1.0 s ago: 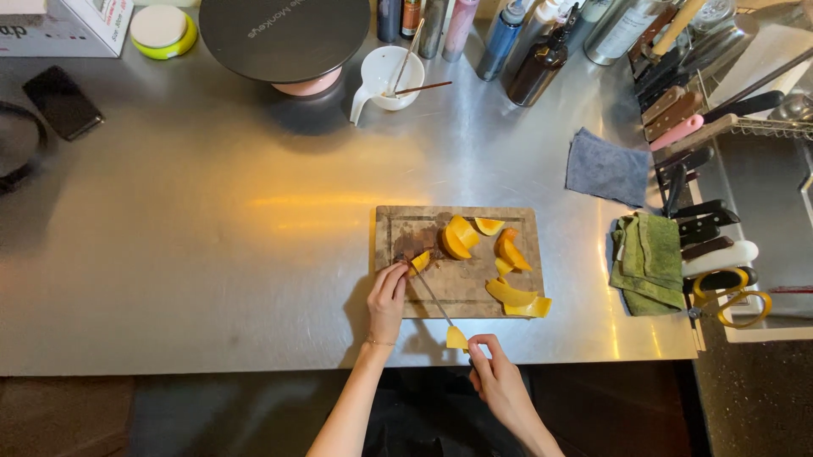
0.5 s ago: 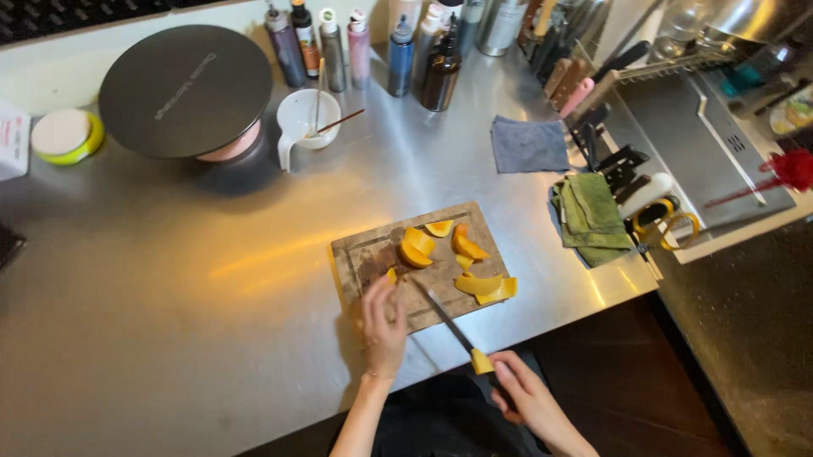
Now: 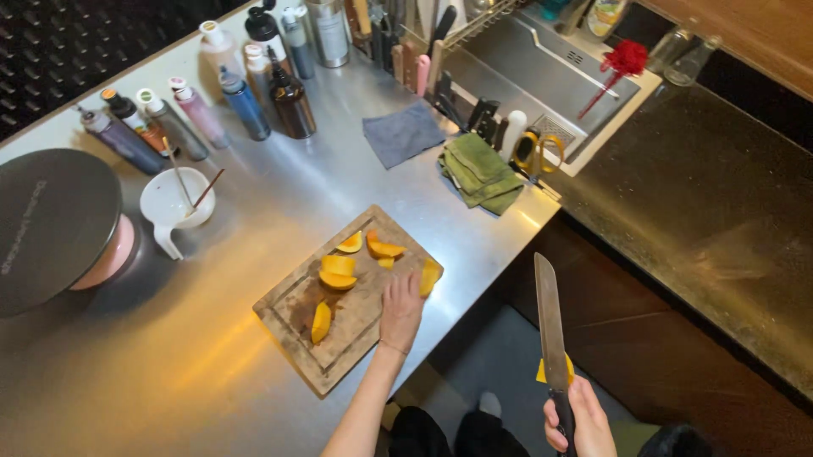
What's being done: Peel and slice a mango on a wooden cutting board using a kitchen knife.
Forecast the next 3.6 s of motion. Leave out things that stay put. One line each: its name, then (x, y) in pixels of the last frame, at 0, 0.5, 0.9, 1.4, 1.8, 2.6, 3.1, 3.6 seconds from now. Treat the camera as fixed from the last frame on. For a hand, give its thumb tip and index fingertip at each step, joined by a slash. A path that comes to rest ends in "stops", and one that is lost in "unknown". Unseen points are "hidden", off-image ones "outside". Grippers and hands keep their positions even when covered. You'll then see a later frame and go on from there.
kitchen knife with black handle: (553, 345) (634, 374) (723, 407) outside (796, 436) (480, 307) (482, 307) (493, 318)
single piece of mango peel: (554, 371) (637, 403) (719, 418) outside hidden hidden hidden hidden
bunch of mango peel strips: (429, 277) (330, 244) (542, 329) (736, 453) hidden hidden hidden hidden
mango wedge: (321, 321) (321, 321) (321, 321) (321, 321) (321, 321) (350, 295) (380, 295) (413, 296)
large cut mango chunk: (337, 272) (337, 272) (337, 272) (337, 272) (337, 272) (337, 272) (374, 272) (397, 268)
left hand: (423, 296)/(416, 271) (332, 252)/(335, 244) (549, 331)/(548, 327) (748, 444)/(716, 435) (490, 357)/(478, 341) (329, 278)/(326, 256) (367, 264)/(361, 253) (357, 273)/(342, 261)
right hand: (578, 382)/(555, 371) (664, 421)/(641, 404) (736, 436)/(707, 416) outside outside (486, 338)/(488, 330) (484, 333)/(490, 324) (490, 356)/(500, 341)

